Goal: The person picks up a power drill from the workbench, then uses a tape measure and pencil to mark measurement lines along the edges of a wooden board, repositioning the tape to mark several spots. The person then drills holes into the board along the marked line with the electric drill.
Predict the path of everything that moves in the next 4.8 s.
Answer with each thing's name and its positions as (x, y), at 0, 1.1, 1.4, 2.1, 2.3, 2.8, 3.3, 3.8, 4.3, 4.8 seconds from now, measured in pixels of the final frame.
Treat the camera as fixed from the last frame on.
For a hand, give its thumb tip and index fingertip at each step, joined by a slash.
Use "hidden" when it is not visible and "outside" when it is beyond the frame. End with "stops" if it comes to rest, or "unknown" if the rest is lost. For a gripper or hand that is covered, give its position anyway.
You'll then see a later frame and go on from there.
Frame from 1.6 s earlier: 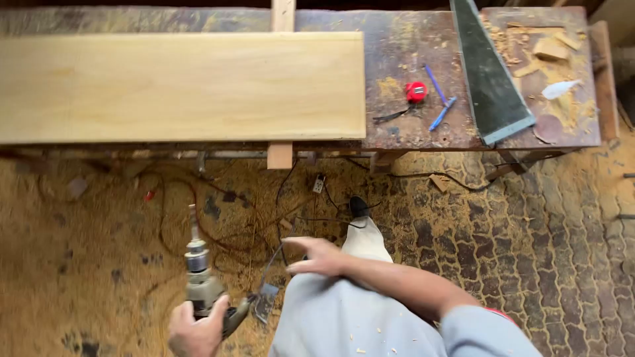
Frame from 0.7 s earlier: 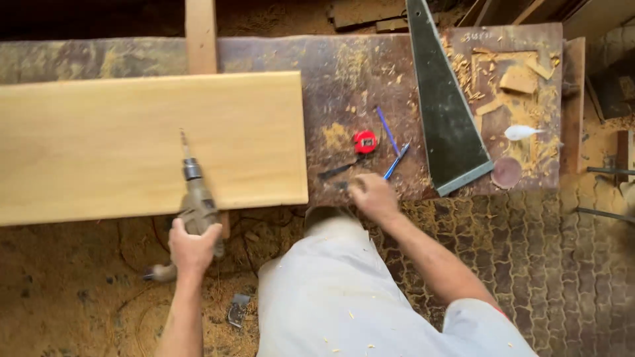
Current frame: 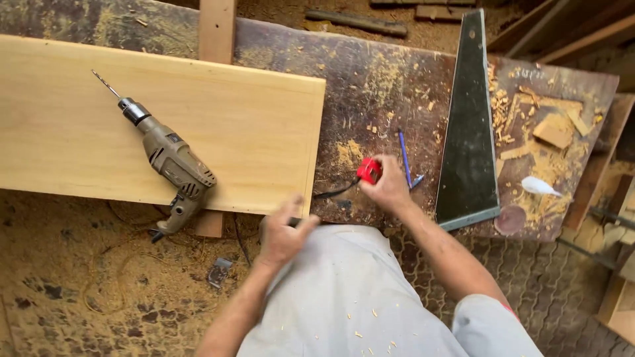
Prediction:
red tape measure: (368, 171) (319, 247) (304, 260) (300, 250) (305, 254) (304, 249) (309, 244) (306, 241) (302, 240) (309, 242)
blue-purple pencil: (405, 159) (405, 159) (405, 159) (413, 135) (371, 105) (339, 92) (333, 90) (336, 90) (338, 89) (346, 83)
left hand: (313, 216)/(300, 195) (323, 229)/(324, 237) (319, 249)/(309, 254) (299, 227)/(303, 240) (301, 229)/(307, 242) (305, 227)/(311, 241) (310, 221)/(315, 234) (307, 224)/(313, 234) stops
right hand: (365, 181)/(377, 158) (328, 248)/(330, 236) (356, 219)/(355, 210) (397, 139)/(395, 144) (360, 102)/(353, 100) (323, 96)/(322, 97) (316, 95)/(318, 95) (317, 94)/(321, 95) (319, 94)/(321, 94) (328, 83)/(327, 86)

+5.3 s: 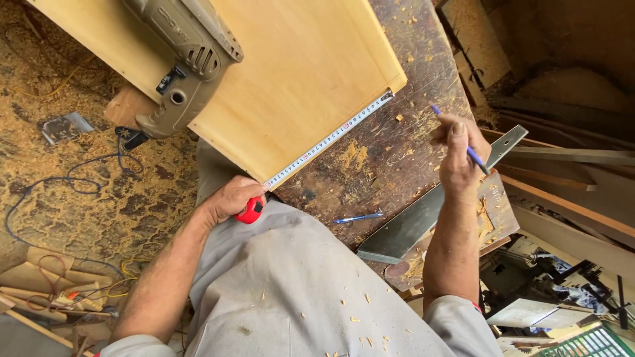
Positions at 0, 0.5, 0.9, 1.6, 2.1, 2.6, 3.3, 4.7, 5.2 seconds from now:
blue-purple pencil: (463, 144) (453, 152) (450, 162) (436, 142) (409, 114) (409, 114) (414, 116) (358, 133) (358, 134)
right hand: (459, 125)/(441, 118) (452, 129)/(435, 134) (443, 138)/(438, 140) (422, 116)/(420, 107) (395, 89)/(400, 85) (394, 88)/(399, 86) (400, 90)/(402, 86) (331, 145)/(327, 139) (330, 146)/(329, 139)

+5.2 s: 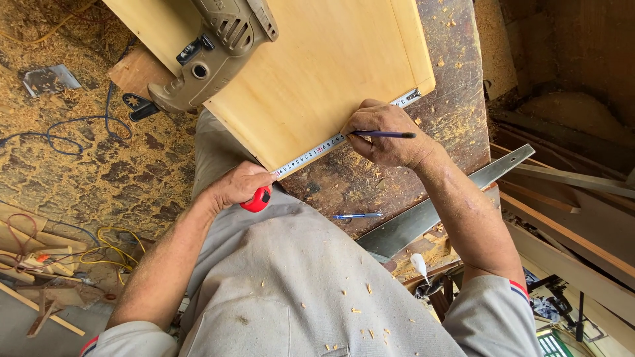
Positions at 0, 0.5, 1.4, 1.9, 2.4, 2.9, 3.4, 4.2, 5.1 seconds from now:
blue-purple pencil: (381, 134) (392, 131) (472, 106) (471, 98) (466, 98) (474, 94) (471, 95) (460, 95) (457, 102)
right hand: (350, 142)/(350, 135) (357, 136)/(355, 134) (429, 96)/(426, 96) (430, 97)/(425, 93) (427, 99)/(421, 94) (433, 92)/(431, 90) (430, 97)/(427, 91) (423, 97)/(424, 92) (422, 100)/(423, 98)

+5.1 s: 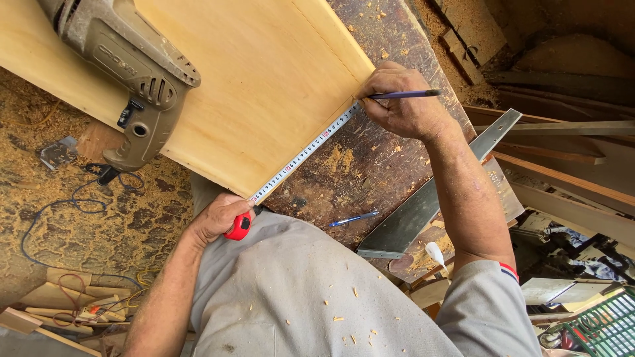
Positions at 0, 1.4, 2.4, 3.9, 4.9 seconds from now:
blue-purple pencil: (399, 95) (299, 196) (381, 166) (299, 212) (291, 200)
right hand: (365, 102)/(364, 100) (273, 198)/(261, 196) (350, 145)/(349, 142) (270, 208)/(262, 204) (266, 203)/(255, 199)

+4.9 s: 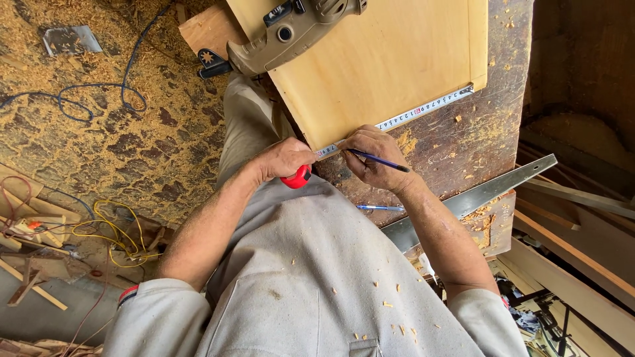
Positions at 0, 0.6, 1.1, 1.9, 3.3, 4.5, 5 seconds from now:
red tape measure: (297, 177) (297, 177) (296, 177) (296, 176) (296, 178) (295, 183) (288, 199)
left hand: (314, 158)/(312, 169) (315, 158)/(313, 169) (316, 157)/(312, 169) (315, 157)/(312, 169) (315, 156)/(309, 170) (316, 165)/(305, 175) (311, 191)/(299, 195)

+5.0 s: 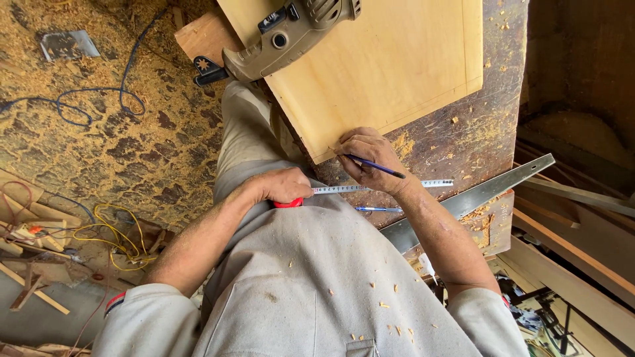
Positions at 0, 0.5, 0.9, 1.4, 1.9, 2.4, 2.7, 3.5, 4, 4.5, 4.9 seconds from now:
red tape measure: (288, 201) (256, 203) (192, 206) (187, 213) (248, 201) (254, 193) (170, 155) outside outside outside (89, 153)
blue-purple pencil: (373, 166) (449, 222) (322, 226) (299, 240) (389, 219) (389, 217) (361, 212) outside outside (239, 226) (347, 205)
left hand: (311, 193)/(299, 198) (280, 198)/(265, 199) (216, 193)/(204, 198) (212, 199)/(200, 208) (268, 188)/(252, 192) (275, 181)/(256, 184) (184, 125)/(187, 141) outside outside outside (123, 129)/(112, 145)
right hand: (342, 159)/(338, 153) (437, 190)/(434, 186) (307, 207)/(306, 202) (282, 228)/(284, 220) (387, 196)/(384, 192) (383, 195)/(386, 189) (352, 178)/(360, 172) outside outside (251, 202)/(256, 187) (361, 185)/(361, 172)

